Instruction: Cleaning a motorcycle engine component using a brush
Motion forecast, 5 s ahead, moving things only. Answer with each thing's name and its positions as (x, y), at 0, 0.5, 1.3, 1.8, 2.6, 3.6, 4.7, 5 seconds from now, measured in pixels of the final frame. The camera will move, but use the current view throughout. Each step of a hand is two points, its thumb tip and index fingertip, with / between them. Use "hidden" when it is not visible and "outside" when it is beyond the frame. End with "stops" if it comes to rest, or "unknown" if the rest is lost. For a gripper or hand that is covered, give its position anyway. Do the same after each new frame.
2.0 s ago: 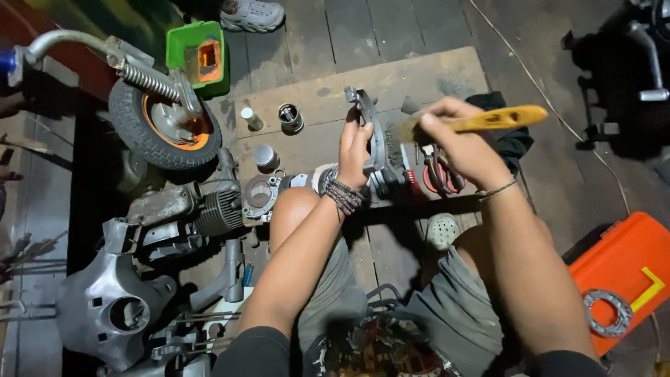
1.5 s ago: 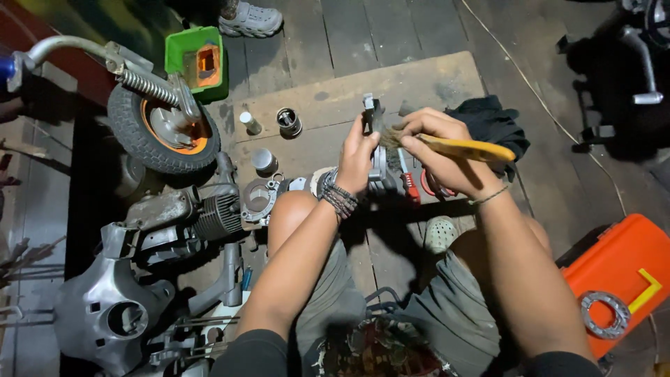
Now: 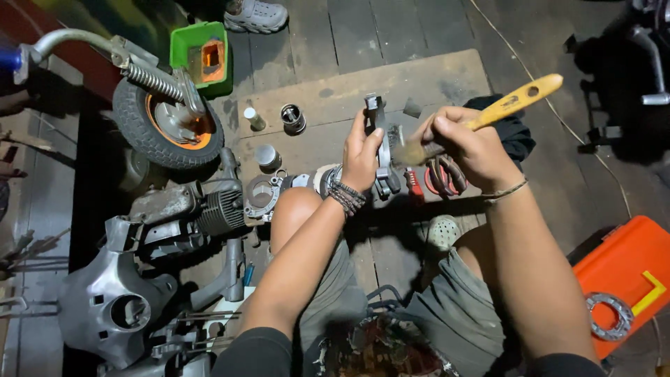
yellow-handled paintbrush: (473, 124) (453, 133) (454, 129) (465, 122) (450, 137) (447, 135) (447, 143) (466, 135)
right hand: (435, 119)/(428, 137) (407, 140)/(406, 155) (411, 131)/(409, 150) (418, 121)/(415, 138) (412, 123)/(414, 119) (401, 143)/(403, 153) (397, 140)/(401, 144) (427, 111)/(425, 114)

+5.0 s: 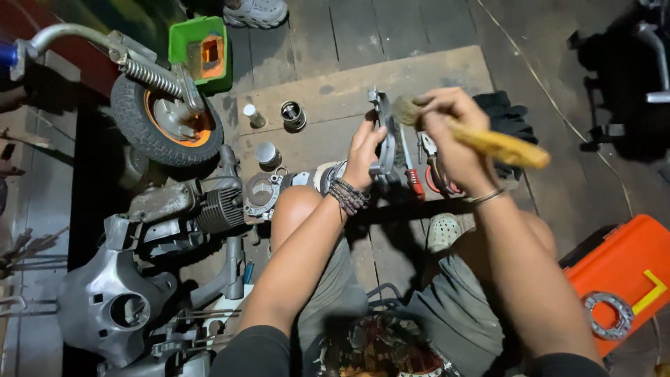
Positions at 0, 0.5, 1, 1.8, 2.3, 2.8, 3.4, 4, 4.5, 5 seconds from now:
yellow-handled paintbrush: (468, 135) (437, 145) (455, 125) (426, 145) (429, 134) (398, 155) (463, 134) (454, 138) (468, 130) (473, 133)
curved grey metal brake shoe: (387, 130) (378, 126) (375, 121) (388, 124) (371, 108) (358, 119) (387, 135) (382, 137) (389, 134) (390, 137)
left hand: (382, 129)/(378, 105) (385, 133)/(381, 106) (366, 118)/(366, 98) (388, 123)/(387, 104) (352, 109)/(353, 83) (332, 105)/(360, 101) (374, 137)/(383, 117) (369, 132)/(378, 116) (384, 137)/(391, 126) (386, 139)/(392, 128)
right hand: (428, 110)/(426, 113) (400, 130)/(400, 134) (422, 134)/(419, 140) (402, 158)/(399, 163) (395, 140)/(397, 140) (377, 158)/(385, 142) (426, 113)/(424, 119) (407, 136)/(405, 127) (428, 119)/(431, 114) (423, 130)/(428, 130)

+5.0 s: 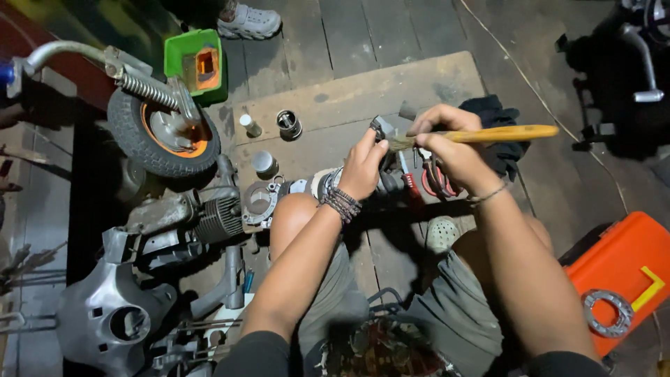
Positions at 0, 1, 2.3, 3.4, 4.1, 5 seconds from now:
yellow-handled paintbrush: (467, 137) (477, 127) (464, 132) (490, 118) (483, 125) (474, 134)
right hand: (418, 136)/(422, 135) (426, 130)/(428, 132) (427, 129)/(431, 130) (441, 115)/(443, 117) (435, 119)/(438, 121) (421, 132)/(421, 130)

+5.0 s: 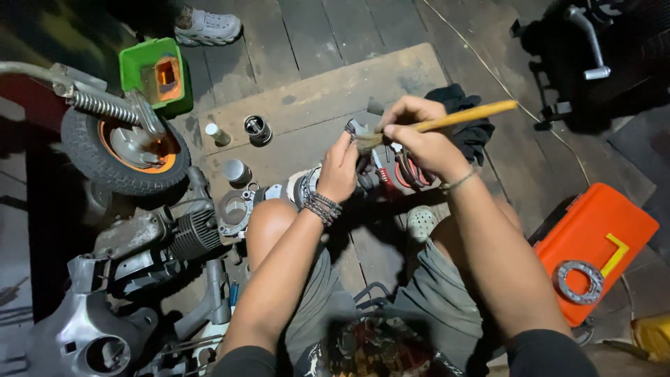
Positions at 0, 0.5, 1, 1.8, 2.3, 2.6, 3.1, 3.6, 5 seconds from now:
yellow-handled paintbrush: (433, 125) (436, 117) (433, 124) (428, 120) (439, 120) (438, 120) (434, 118) (447, 114) (439, 120)
left hand: (354, 143)/(365, 127) (348, 145)/(355, 131) (350, 143)/(358, 128) (348, 144)/(356, 131) (349, 142)/(354, 130) (348, 142)/(355, 141) (351, 145)/(360, 140) (353, 144)/(361, 145) (354, 147)/(362, 136)
right hand: (383, 127)/(383, 125) (395, 113)/(395, 112) (383, 124)/(379, 119) (389, 119)/(391, 116) (387, 122)/(383, 116) (387, 122)/(383, 117) (391, 119)/(389, 113) (395, 120)/(391, 112) (389, 129)/(383, 118)

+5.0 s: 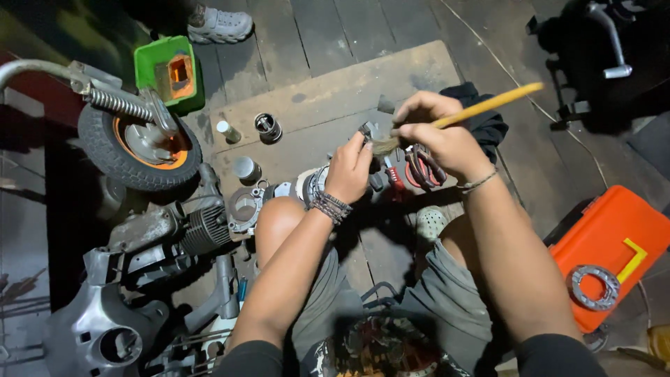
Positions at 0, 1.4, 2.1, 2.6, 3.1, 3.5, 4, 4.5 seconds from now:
yellow-handled paintbrush: (452, 119) (449, 116) (450, 115) (456, 120) (460, 116) (452, 118) (435, 123) (451, 127)
curved grey metal brake shoe: (373, 146) (373, 147) (372, 142) (379, 148) (369, 142) (366, 145) (360, 143) (359, 143)
left hand: (364, 146)/(372, 135) (370, 147)/(378, 145) (362, 145)/(371, 135) (374, 144)/(387, 133) (361, 138)/(371, 126) (356, 137)/(372, 127) (342, 137)/(353, 130) (339, 137)/(348, 129)
right hand: (400, 128)/(394, 117) (403, 127)/(395, 101) (411, 108)/(407, 90) (400, 121)/(398, 97) (412, 110)/(415, 90) (397, 114)/(397, 97) (393, 120)/(394, 109) (396, 123)/(395, 106)

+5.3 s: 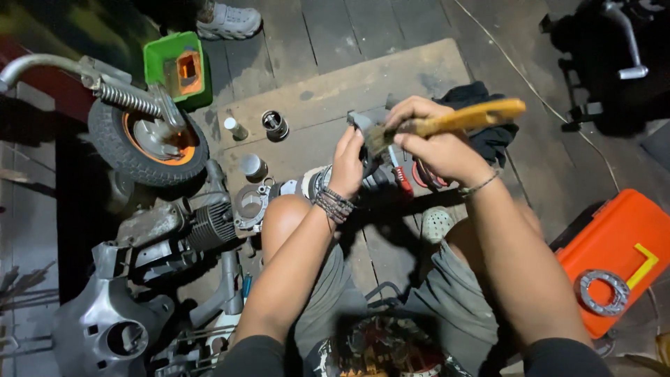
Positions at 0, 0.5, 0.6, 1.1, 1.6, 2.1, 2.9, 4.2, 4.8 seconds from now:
yellow-handled paintbrush: (442, 124) (454, 117) (447, 129) (459, 118) (447, 122) (455, 119) (452, 115) (460, 117) (459, 117)
curved grey metal brake shoe: (367, 141) (369, 141) (369, 139) (375, 139) (371, 138) (375, 137) (375, 135) (386, 145) (382, 145)
left hand: (354, 133)/(364, 121) (360, 133)/(372, 120) (363, 131)/(373, 119) (364, 139)/(373, 125) (362, 136)/(373, 126) (364, 138)/(375, 127) (363, 138)/(373, 127) (376, 147)/(382, 151) (378, 147)/(387, 136)
right hand: (395, 139)/(390, 128) (408, 120)/(402, 99) (397, 135)/(391, 125) (427, 130)/(412, 126) (408, 135)/(399, 133) (417, 127)/(406, 126) (415, 127)/(406, 127) (433, 138)/(418, 138) (428, 140)/(416, 140)

